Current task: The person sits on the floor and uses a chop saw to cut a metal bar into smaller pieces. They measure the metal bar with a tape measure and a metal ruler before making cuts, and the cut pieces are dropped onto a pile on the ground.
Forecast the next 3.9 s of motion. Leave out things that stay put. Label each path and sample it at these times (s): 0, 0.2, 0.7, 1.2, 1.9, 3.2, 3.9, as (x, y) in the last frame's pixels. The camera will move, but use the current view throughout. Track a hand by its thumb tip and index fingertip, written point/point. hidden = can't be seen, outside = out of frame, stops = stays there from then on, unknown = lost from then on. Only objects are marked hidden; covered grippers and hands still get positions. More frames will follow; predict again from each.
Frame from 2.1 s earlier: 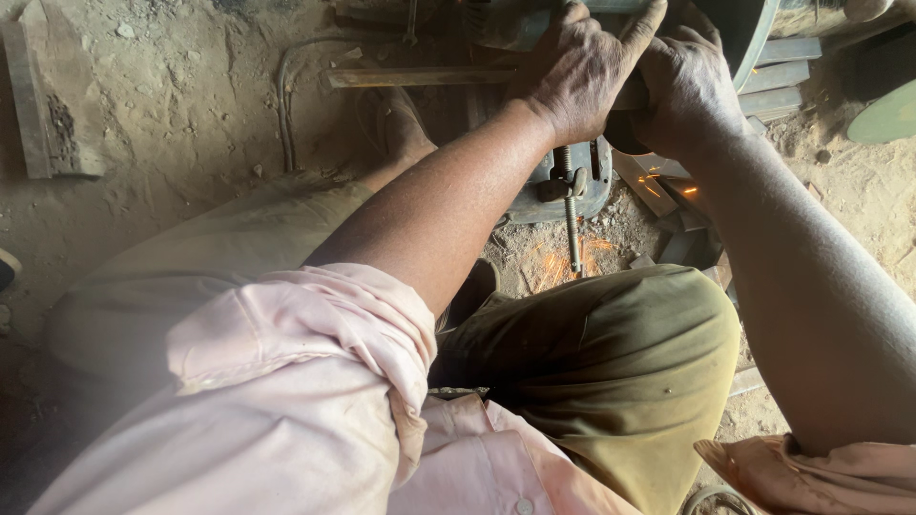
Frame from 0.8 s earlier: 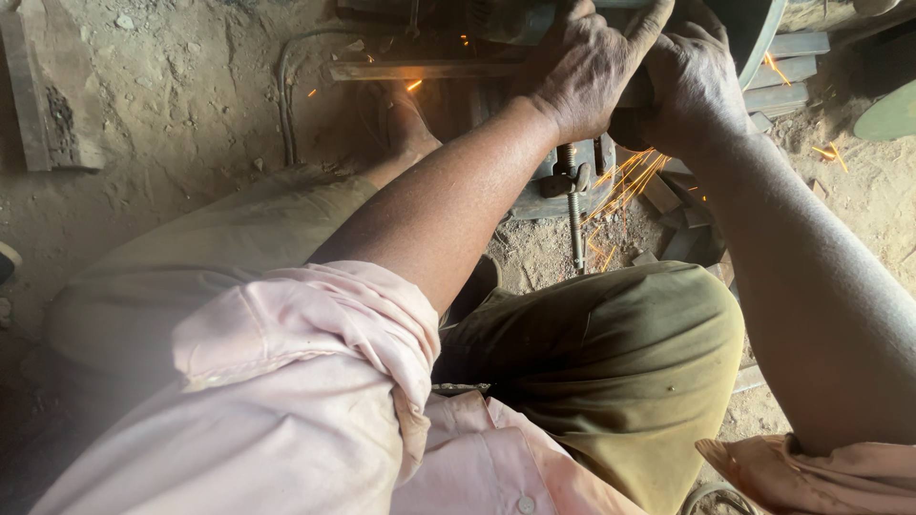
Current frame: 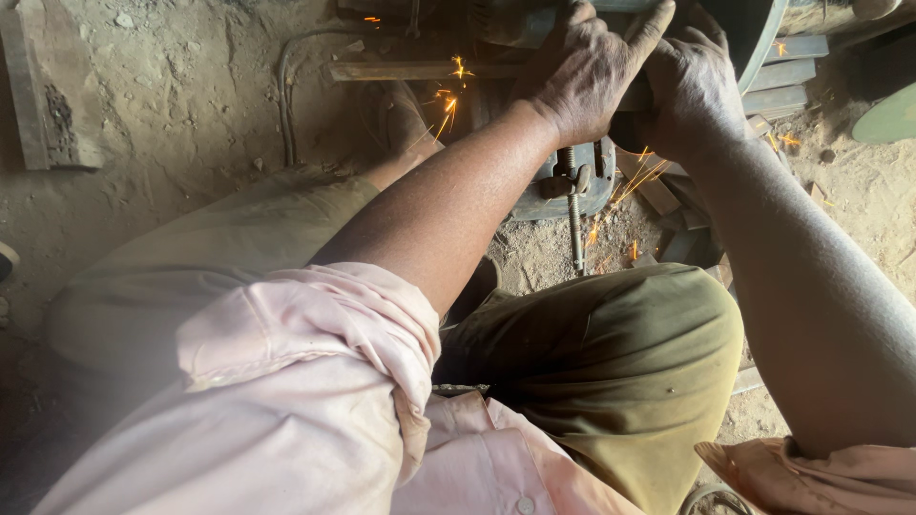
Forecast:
chop saw head with handle and blade: (650, 36) (650, 37) (647, 36) (647, 37) (648, 39) (649, 40) (647, 56)
left hand: (597, 84)/outside (601, 85)/outside (598, 80)/outside (598, 80)/outside (592, 84)/(662, 5) (597, 80)/(666, 5) (592, 91)/(661, 28)

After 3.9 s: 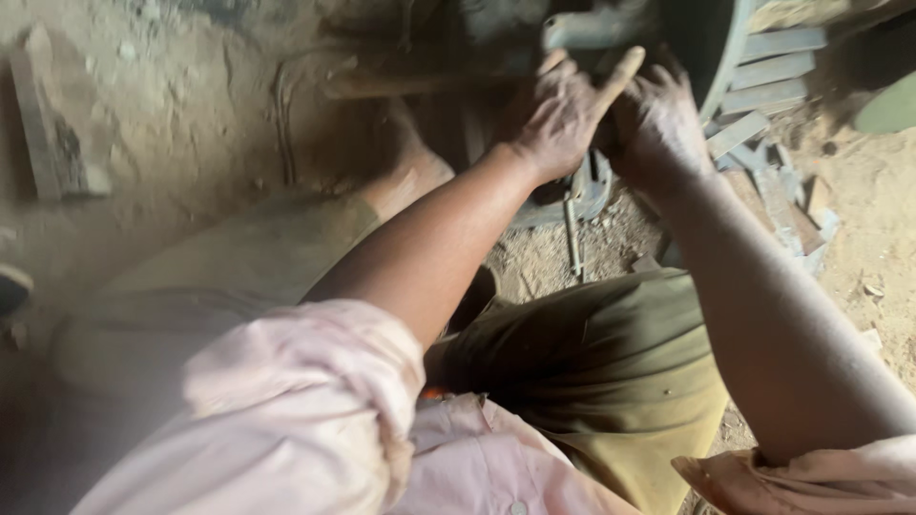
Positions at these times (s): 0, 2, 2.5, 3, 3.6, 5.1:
chop saw head with handle and blade: (630, 72) hidden outside stops
vise screw with crank handle: (570, 222) (570, 222) (559, 214) (548, 218) stops
right hand: (589, 125)/(605, 85) (609, 195)/(608, 200) (553, 267)/(558, 272) (552, 265)/(562, 278) (546, 231)/(543, 266) (545, 288)/(570, 272)

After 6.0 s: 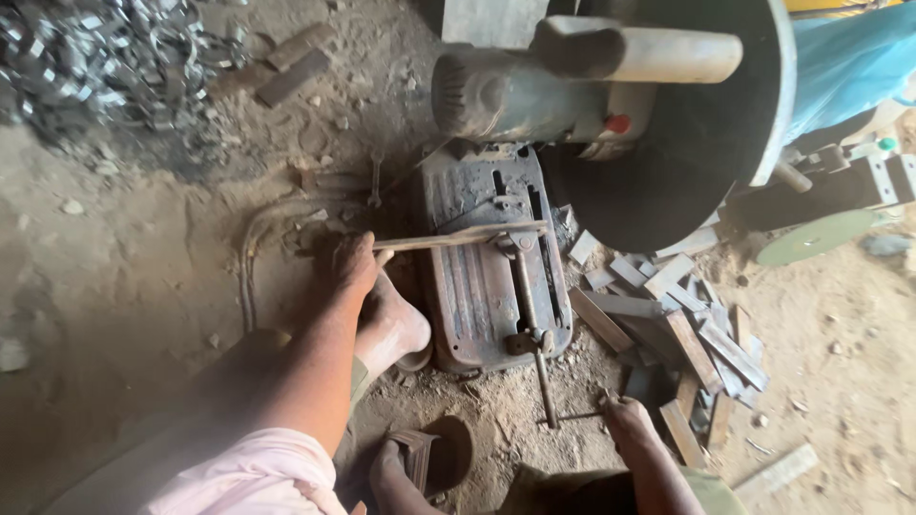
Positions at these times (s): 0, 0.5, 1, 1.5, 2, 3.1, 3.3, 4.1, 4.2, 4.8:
long flat metal bar: (441, 240) (433, 245) (432, 248) (429, 250) (429, 251) (436, 251) (435, 249) (435, 259) (436, 259) (464, 266)
left hand: (389, 249)/(368, 231) (394, 253)/(376, 243) (395, 256)/(376, 246) (397, 257)/(378, 250) (398, 259)/(379, 256) (395, 260)/(374, 257) (388, 254)/(372, 254) (403, 271)/(381, 268) (402, 271)/(382, 269) (426, 282)/(410, 254)
right hand: (607, 395)/(602, 413) (503, 456)/(505, 435) (541, 412)/(549, 423) (542, 426)/(553, 424) (544, 428)/(563, 406) (539, 399)/(549, 416) (544, 415)/(549, 430) (541, 419)/(549, 430) (540, 419)/(548, 431) (536, 425)/(553, 424)

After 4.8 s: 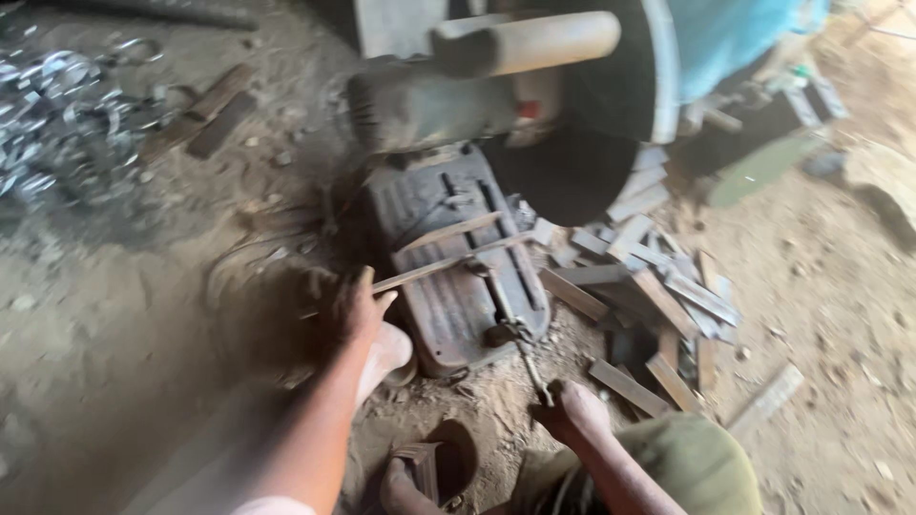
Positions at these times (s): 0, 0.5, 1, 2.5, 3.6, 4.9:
long flat metal bar: (426, 269) (423, 280) (423, 280) (423, 280) (397, 269) (382, 280)
vise screw with crank handle: (521, 346) (493, 338) stops
red tape measure: hidden outside outside outside (313, 272) (344, 256)
left hand: (392, 293)/(369, 269) (674, 460)/(661, 391) (651, 477)/(629, 459) (660, 471)/(657, 462) (338, 285)/(331, 284) (369, 272)/(366, 270)
right hand: (530, 407)/(546, 402) (714, 426)/(634, 405) outside (800, 486)/(804, 487) (517, 299)/(510, 285) (475, 361)/(470, 364)

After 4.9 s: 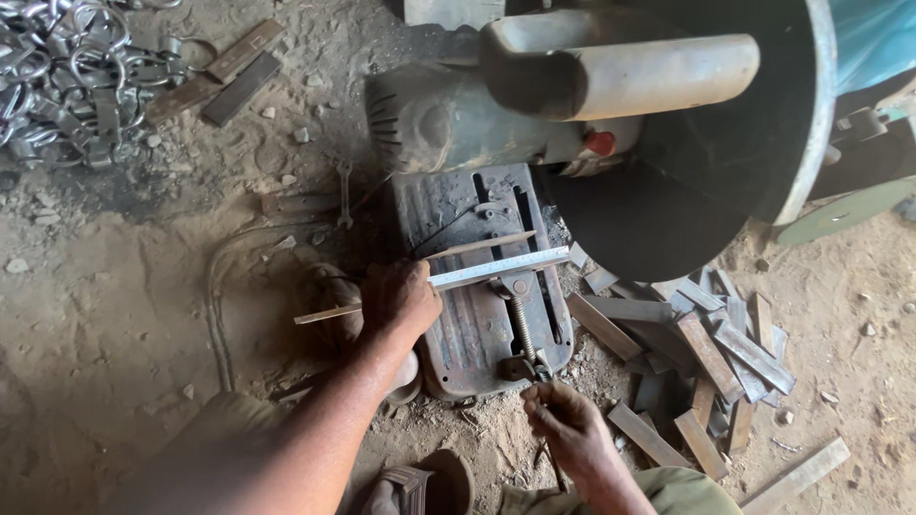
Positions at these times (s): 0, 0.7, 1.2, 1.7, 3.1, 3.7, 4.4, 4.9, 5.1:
red tape measure: (412, 288) (401, 284) (401, 287) (400, 286) (383, 284) (383, 288) stops
left hand: (424, 282)/(420, 277) (414, 282)/(408, 272) (417, 287)/(407, 280) (396, 293)/(404, 272) (415, 277)/(392, 276) (412, 281)/(394, 281) (413, 279)/(394, 276) (414, 278)/(396, 285) (414, 280)/(396, 286)
right hand: (527, 403)/(520, 404) (483, 289)/(482, 287) (477, 289)/(476, 290) (474, 318)/(473, 318) (478, 327)/(475, 327) (480, 326)/(476, 323) (481, 284)/(479, 283) stops

